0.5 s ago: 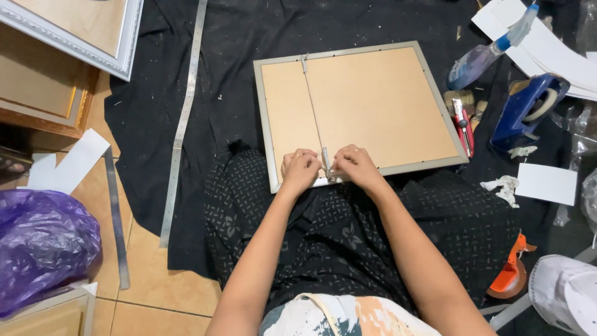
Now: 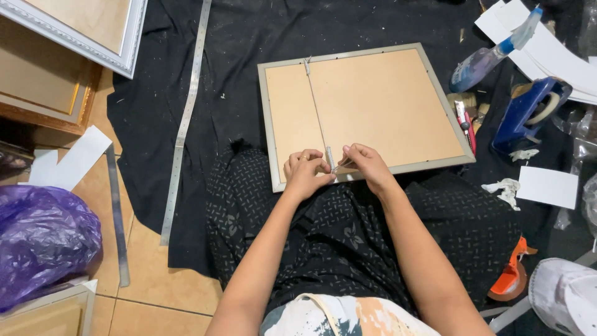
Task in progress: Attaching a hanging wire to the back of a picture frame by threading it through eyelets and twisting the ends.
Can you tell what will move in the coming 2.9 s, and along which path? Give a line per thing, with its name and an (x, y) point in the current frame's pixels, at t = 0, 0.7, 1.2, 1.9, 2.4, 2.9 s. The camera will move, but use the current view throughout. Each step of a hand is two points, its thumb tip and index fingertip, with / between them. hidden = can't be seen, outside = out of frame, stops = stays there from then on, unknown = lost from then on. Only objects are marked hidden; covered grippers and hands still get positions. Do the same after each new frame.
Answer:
gray hanging wire: (323, 137) (325, 137) (322, 137) (318, 136) (317, 129) (315, 128)
left hand: (334, 179)/(329, 173) (334, 178)/(331, 176) (332, 175)/(330, 175) (325, 138)/(328, 145) (325, 137)/(324, 138) (323, 136)/(324, 137)
right hand: (344, 147)/(344, 159) (373, 142)/(381, 137) (335, 167)/(338, 171) (337, 154)/(339, 156) (324, 140)/(322, 143) (325, 144)/(323, 146)

